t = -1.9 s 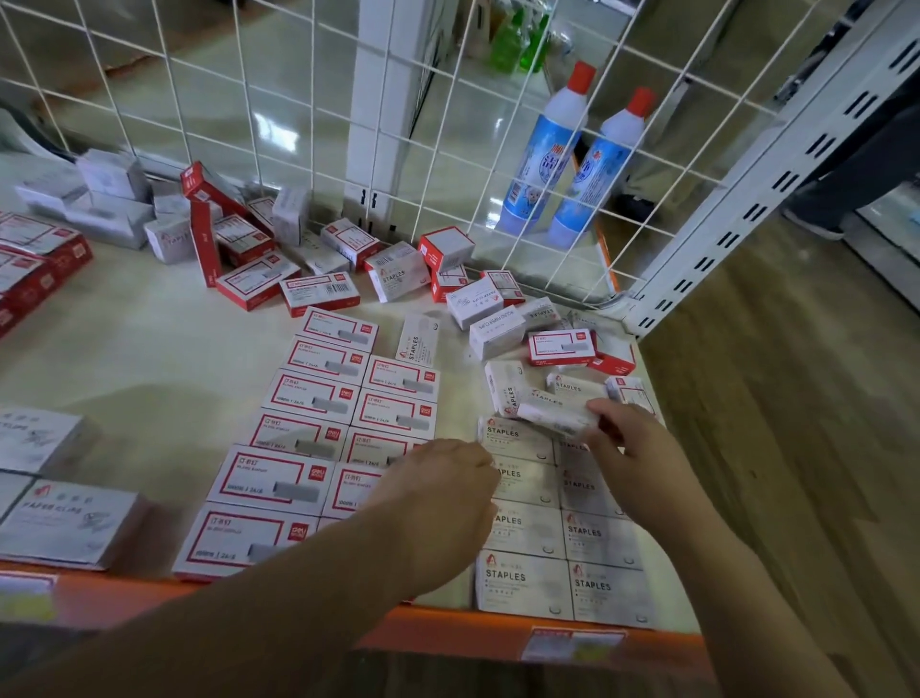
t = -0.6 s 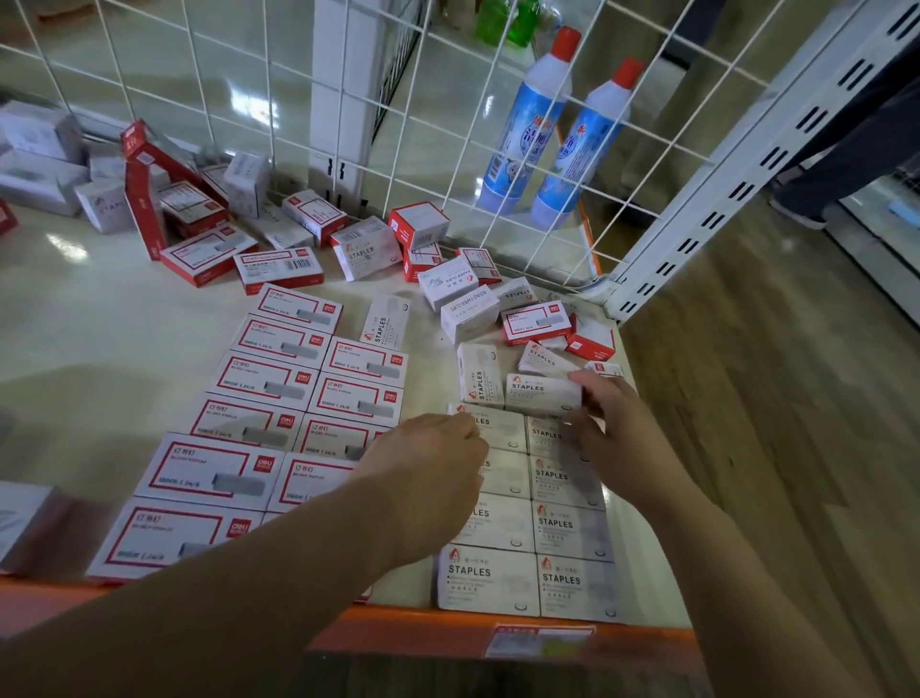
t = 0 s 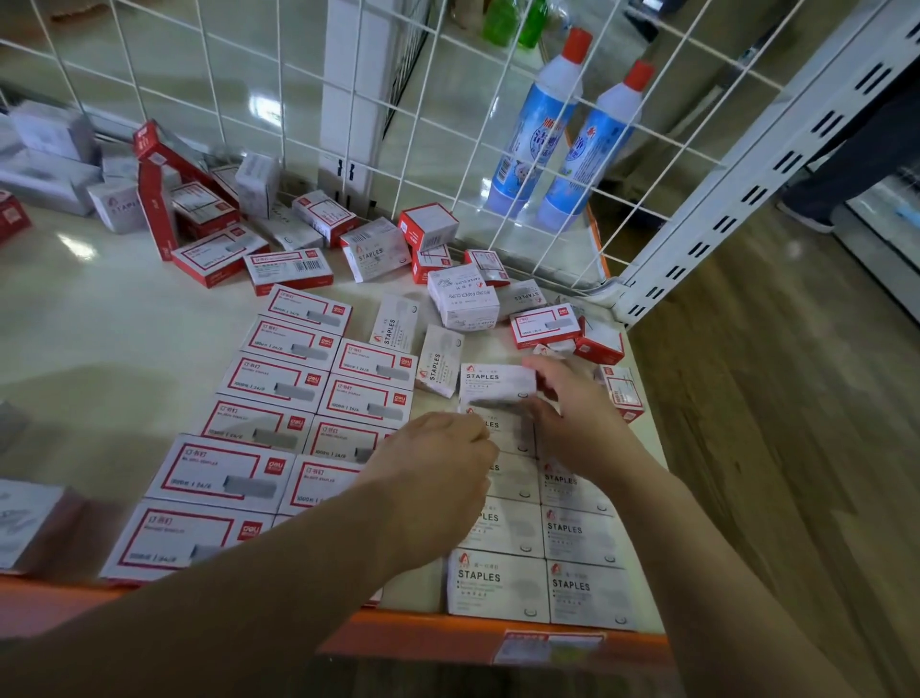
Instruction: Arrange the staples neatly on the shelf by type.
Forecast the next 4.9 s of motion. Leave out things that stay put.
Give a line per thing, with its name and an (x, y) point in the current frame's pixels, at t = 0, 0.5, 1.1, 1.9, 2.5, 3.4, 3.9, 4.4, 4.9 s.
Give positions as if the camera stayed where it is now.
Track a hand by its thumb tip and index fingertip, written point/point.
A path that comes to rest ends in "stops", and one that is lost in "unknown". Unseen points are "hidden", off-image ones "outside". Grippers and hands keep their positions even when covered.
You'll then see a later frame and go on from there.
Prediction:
white staples box: (556, 357) (556, 357) (560, 367) (564, 371) (505, 393) (518, 415) (593, 401) (567, 401) (559, 399)
left hand: (502, 460)/(513, 428) (487, 436)/(497, 400) (501, 422)/(504, 389) (509, 425)/(501, 391) (465, 390)/(460, 349) (467, 406)/(476, 385) (515, 429)/(524, 377) (520, 433)/(529, 382) (520, 432)/(529, 390)
right hand: (524, 383)/(514, 345) (516, 397)/(505, 368) (572, 390)/(561, 363) (582, 378)/(572, 363) (523, 412)/(526, 366) (530, 440)/(535, 380) (598, 414)/(596, 381) (577, 411)/(567, 383) (552, 408)/(537, 386)

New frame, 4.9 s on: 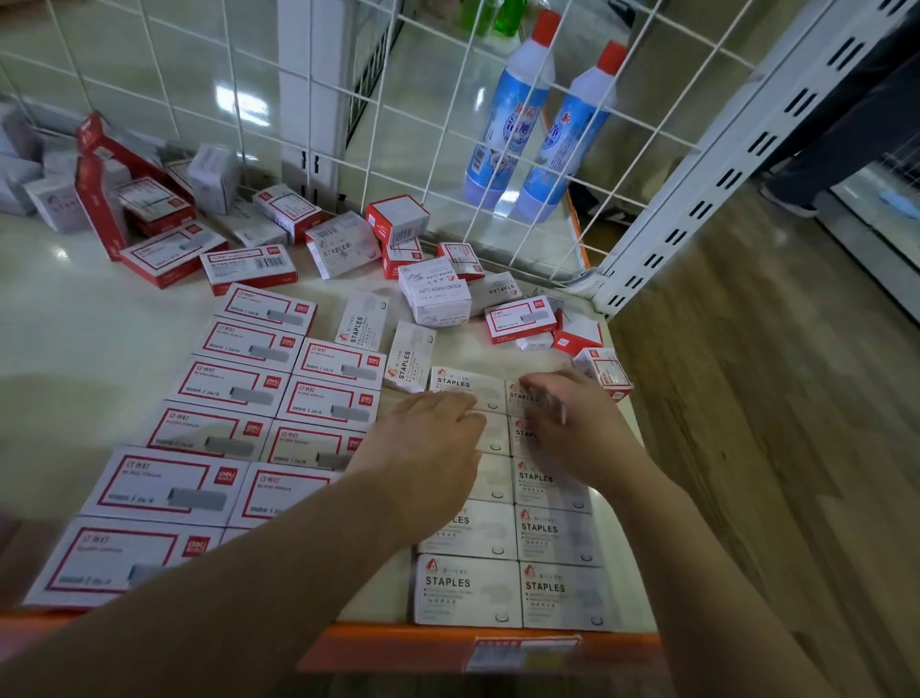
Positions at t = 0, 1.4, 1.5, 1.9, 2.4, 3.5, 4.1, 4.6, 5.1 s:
white staples box: (410, 355) (408, 354) (407, 354) (407, 348) (431, 358) (349, 428) (339, 410) (352, 409) (490, 375)
left hand: (491, 431)/(501, 387) (353, 386)/(365, 352) (357, 382)/(363, 355) (359, 385)/(364, 353) (329, 375)/(339, 337) (330, 418)/(345, 413) (294, 407)/(317, 372) (296, 394)/(327, 368) (378, 411)/(378, 387)
right hand: (527, 404)/(513, 382) (400, 393)/(417, 339) (401, 394)/(415, 341) (399, 388)/(419, 319) (424, 393)/(455, 304) (396, 396)/(367, 359) (391, 398)/(370, 367) (395, 449)/(374, 374) (515, 405)/(498, 358)

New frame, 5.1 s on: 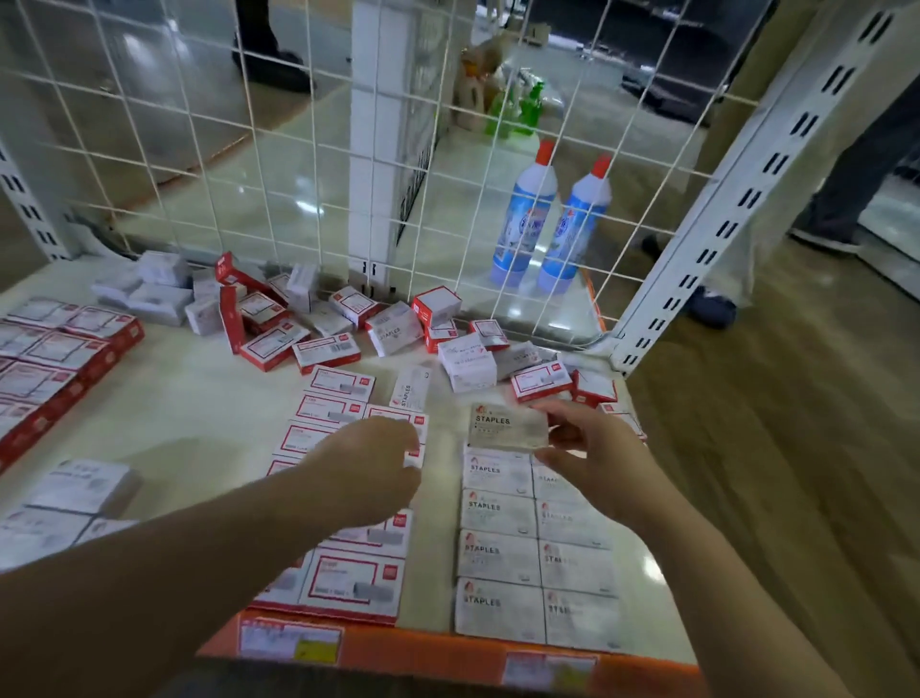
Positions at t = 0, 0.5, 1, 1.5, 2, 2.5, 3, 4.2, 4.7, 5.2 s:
white staples box: (507, 427) (527, 411) (501, 410) (489, 411) (489, 410) (479, 408) stops
white paper clips box: (469, 366) (469, 366) (469, 366) (469, 366) (469, 366) (469, 366) (466, 355) (442, 454) (480, 413) (454, 404)
left hand: (424, 458)/(424, 441) (413, 452)/(415, 434) (469, 461)/(482, 435) (483, 452)/(491, 433) (486, 439)/(493, 433) (408, 413)/(413, 385) (402, 411)/(403, 393) (422, 431)/(428, 420) (421, 433)/(426, 420) (425, 405)/(431, 386)
right hand: (531, 452)/(514, 414) (543, 429)/(526, 400) (516, 417)/(504, 403) (507, 425)/(500, 393) (506, 427)/(502, 389) (490, 380)/(483, 340) (489, 364)/(481, 339) (448, 425)/(431, 398) (496, 397)/(491, 370) (474, 410)/(470, 400)

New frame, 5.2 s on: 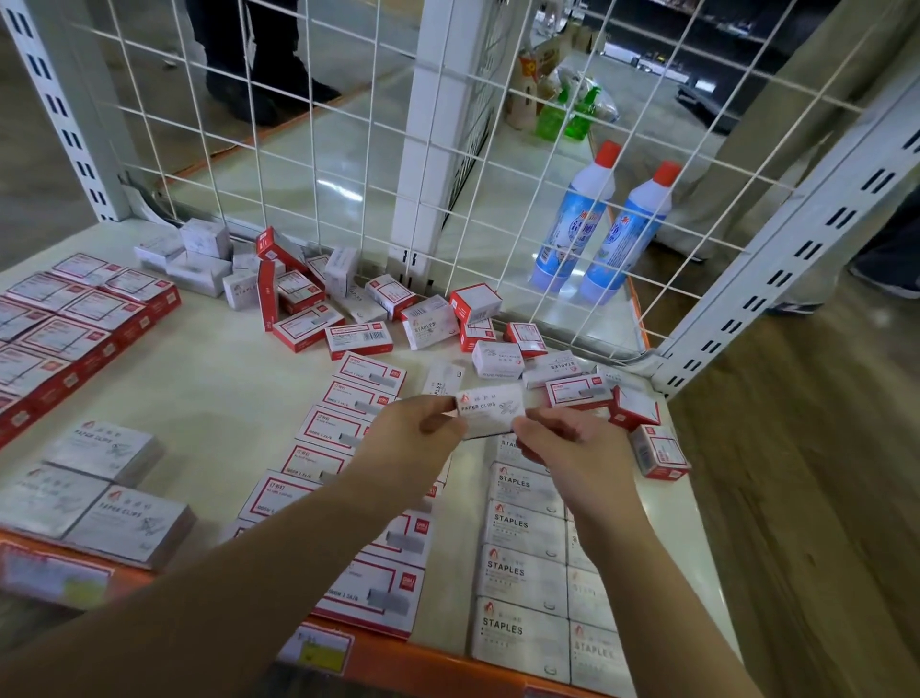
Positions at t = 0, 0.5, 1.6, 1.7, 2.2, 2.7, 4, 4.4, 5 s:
white paper clips box: (490, 409) (483, 423) (408, 404) (375, 402) (246, 399) (210, 397) (157, 407) stops
left hand: (460, 406)/(467, 386) (456, 421)/(466, 399) (293, 414)/(306, 385) (244, 415)/(260, 395) (114, 429)/(142, 416) (124, 429)/(148, 408) (120, 441)/(148, 389) (123, 440)/(148, 392) (128, 438)/(154, 386)
right hand: (513, 417)/(510, 406) (491, 452)/(500, 403) (405, 439)/(429, 403) (373, 433)/(395, 395) (229, 414)/(261, 383) (205, 386)/(218, 381) (162, 400)/(160, 384) stops

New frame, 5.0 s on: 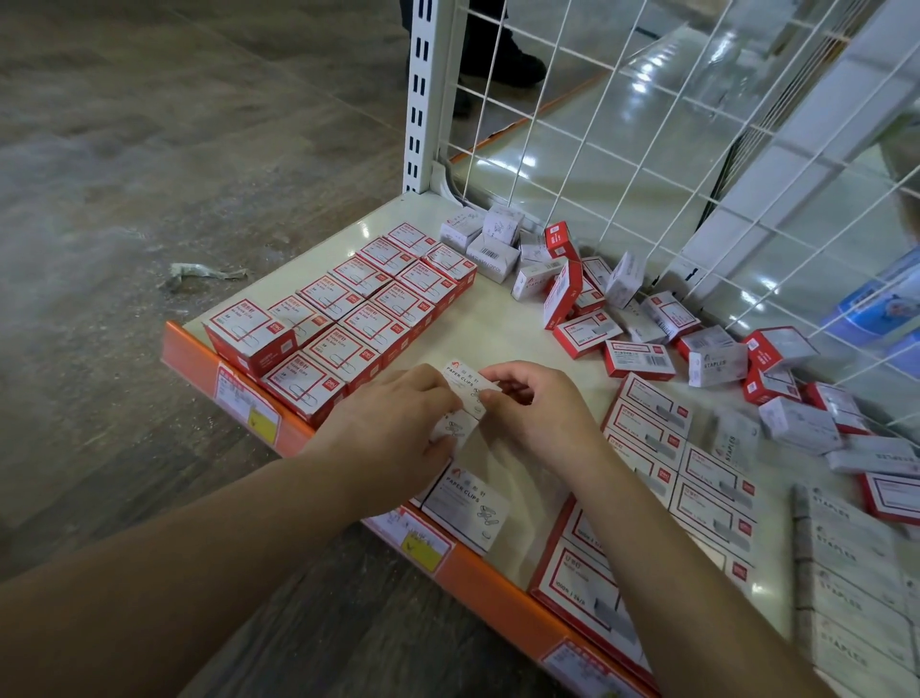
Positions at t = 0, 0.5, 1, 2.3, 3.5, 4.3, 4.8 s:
white paper clips box: (467, 387) (443, 381) stops
white staples box: (735, 438) (735, 438) (735, 438) (730, 432) (789, 448) (913, 585) (905, 593)
left hand: (471, 421)/(485, 373) (534, 418)/(550, 380) (697, 491)/(689, 462) (732, 472)/(714, 454) (764, 479)/(750, 437) (833, 568)/(851, 561) (845, 571)/(849, 558)
right hand: (479, 386)/(471, 364) (577, 400)/(563, 378) (747, 468)/(732, 440) (764, 445)/(736, 412) (800, 475)/(816, 440) (919, 621)/outside outside

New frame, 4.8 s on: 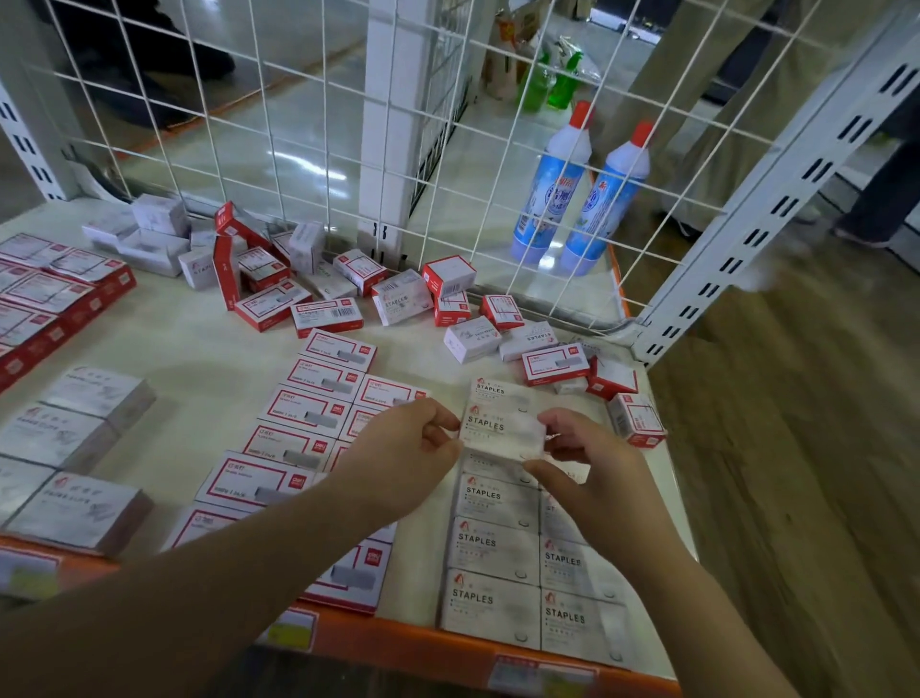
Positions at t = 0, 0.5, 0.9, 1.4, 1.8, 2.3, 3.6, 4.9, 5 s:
white staples box: (502, 432) (579, 411) (575, 406) (562, 409) stops
left hand: (461, 432)/(465, 421) (510, 448)/(518, 408) (542, 437)/(547, 399) (539, 429)/(540, 416) (500, 400)/(501, 372) (505, 404)/(500, 378) (509, 403)/(504, 377) (581, 450)/(579, 424) (582, 448)/(577, 426)
right hand: (522, 465)/(524, 415) (593, 427)/(595, 407) (594, 414)/(586, 400) (584, 418)/(571, 403) (559, 418)/(556, 379) (558, 416)/(553, 384) (556, 416)/(559, 378) (635, 445)/(658, 436) (634, 439)/(664, 432)

